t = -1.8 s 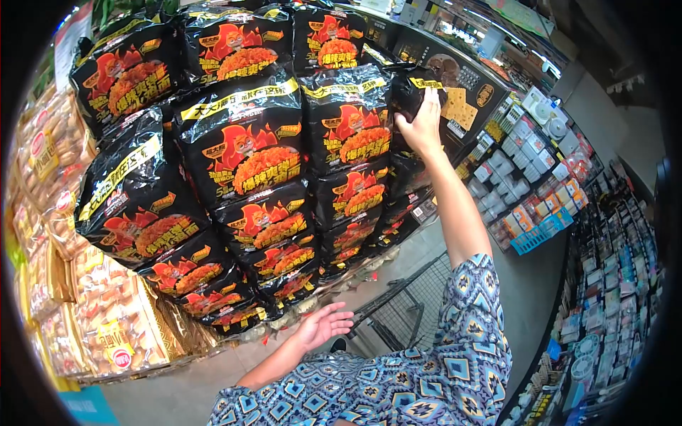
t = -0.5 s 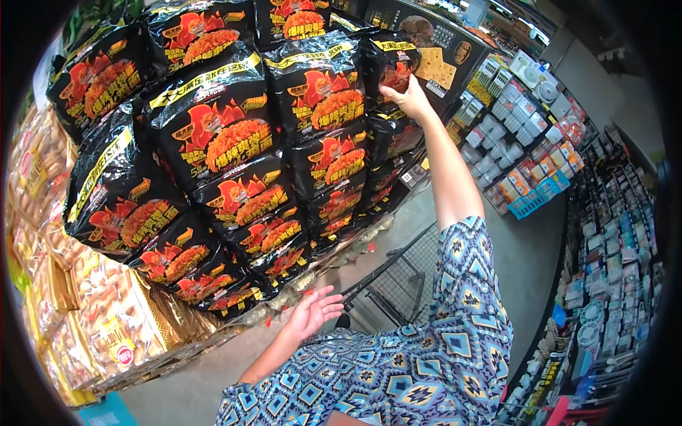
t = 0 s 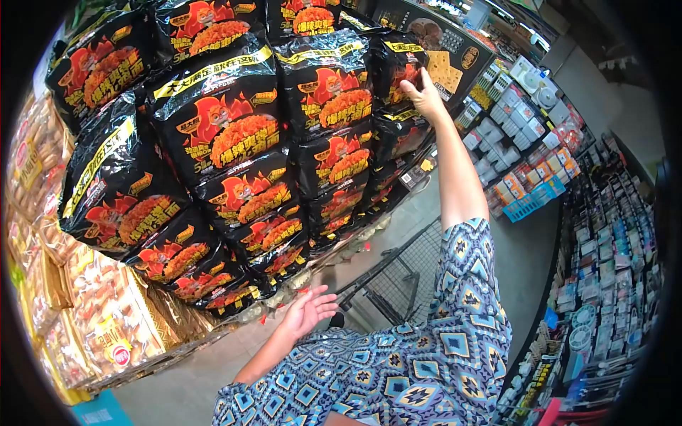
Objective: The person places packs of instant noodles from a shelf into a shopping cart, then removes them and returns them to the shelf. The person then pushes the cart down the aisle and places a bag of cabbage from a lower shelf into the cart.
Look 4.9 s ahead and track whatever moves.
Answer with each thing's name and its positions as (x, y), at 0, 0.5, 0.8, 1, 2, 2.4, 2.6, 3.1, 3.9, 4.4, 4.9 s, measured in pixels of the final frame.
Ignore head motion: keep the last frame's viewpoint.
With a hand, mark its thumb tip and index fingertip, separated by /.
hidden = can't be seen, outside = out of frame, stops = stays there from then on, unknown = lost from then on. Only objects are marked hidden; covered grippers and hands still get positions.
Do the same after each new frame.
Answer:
black instant noodle multipack: (399, 66) (400, 67) (400, 67) (404, 87) (404, 87) (404, 87) (404, 87) (404, 87) hidden hidden hidden
black wire shopping cart: (403, 281) (403, 281) (403, 281) (403, 281) (403, 281) (406, 336) (364, 340) (344, 338) (283, 351) (259, 357) (230, 370)
right hand: (399, 83)/(427, 69) (390, 89)/(409, 74) (387, 98)/(408, 80) (406, 98)/(418, 89) (413, 331)/(419, 326) (344, 346)/(353, 329) (317, 331)/(324, 320) (307, 324)/(310, 321) (276, 328)/(282, 329) (255, 336)/(263, 339) (225, 353)/(231, 352)

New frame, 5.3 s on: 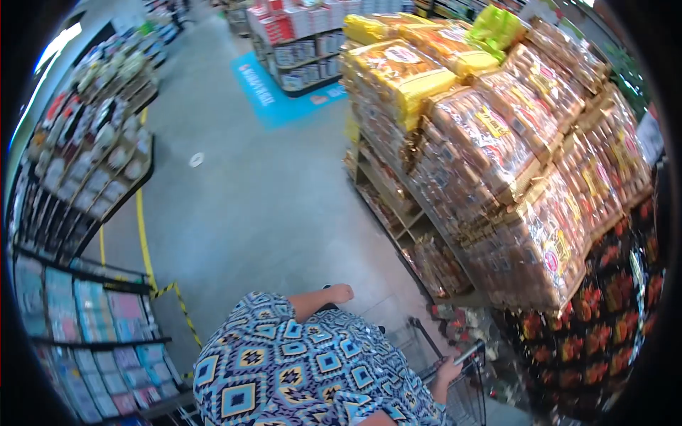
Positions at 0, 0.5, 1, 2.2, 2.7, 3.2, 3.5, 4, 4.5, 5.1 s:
black wire shopping cart: (460, 392) (445, 355) hidden (410, 340) (401, 351) (402, 335) (404, 316) (409, 331) (443, 346) (475, 359)
left hand: (353, 296)/(352, 298) (311, 294)/(309, 296) (316, 258)/(313, 262) (301, 203)/(300, 204) (318, 194)/(320, 197) (305, 176)/(306, 180) (323, 168)/(324, 172) (320, 168)/(319, 172) (338, 191)/(338, 194) (372, 210)/(370, 214)
right hand: (451, 355)/(451, 359) (442, 343)/(443, 352) (435, 296)/(440, 304) (410, 296)/(410, 302) (400, 301)/(404, 307) (402, 278)/(407, 285) (392, 256)/(398, 260) (380, 271)/(385, 276) (408, 302)/(414, 306) (443, 330)/(449, 336)

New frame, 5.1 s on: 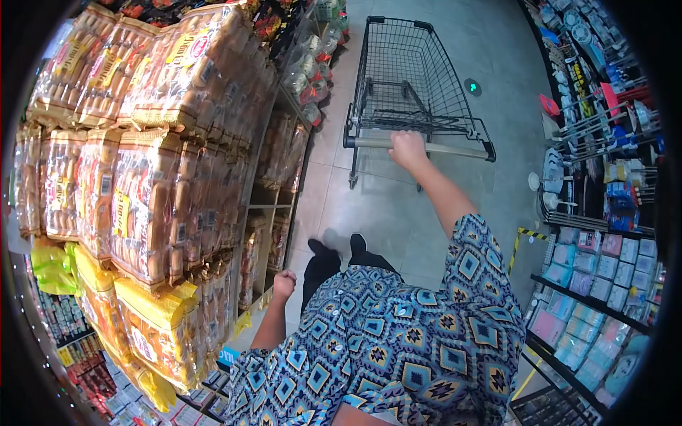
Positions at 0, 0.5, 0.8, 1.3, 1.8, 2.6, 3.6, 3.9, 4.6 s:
black wire shopping cart: (410, 85) (414, 60) (415, 57) (418, 49) (422, 34) (438, 25) (449, 24) stops
cabbage in clear plastic bag: (307, 68) (307, 68) (307, 68) (307, 68) (307, 68) (307, 68) (307, 68) (307, 68) (339, 73)
left hand: (291, 277)/(295, 279) (292, 232)/(297, 235) (301, 194)/(307, 195) (301, 182)/(307, 181) (311, 163)/(316, 158) (321, 134)/(324, 138) (345, 87)/(346, 93) (357, 45)/(360, 47) (353, 28)/(350, 29)
right hand: (390, 151)/(396, 141) (416, 116)/(418, 114) (413, 109)/(416, 105) (412, 89)/(415, 87) (400, 63)/(407, 60) (412, 49)/(417, 48) (396, 13)/(399, 14) (373, 11)/(377, 14) (353, 18)/(359, 17)

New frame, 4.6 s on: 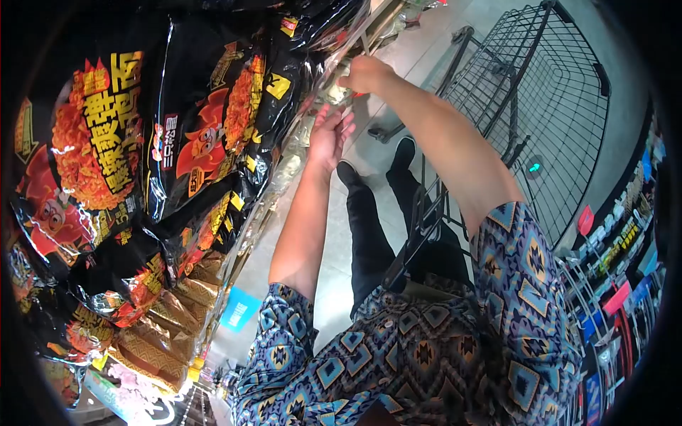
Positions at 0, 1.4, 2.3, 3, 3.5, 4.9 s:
cabbage in clear plastic bag: (337, 89) (339, 100) (377, 117) (594, 203) (530, 143) (483, 121)
left hand: (336, 114)/(332, 106) (331, 117)/(343, 108) (343, 153)/(362, 150) (466, 196)/(473, 150) (338, 201)/(341, 198) (349, 217)/(350, 217)
right hand: (338, 81)/(350, 67) (344, 115)/(341, 113) (402, 143)/(386, 138) (642, 296)/(653, 256) (563, 149)/(559, 140) (484, 136)/(495, 136)

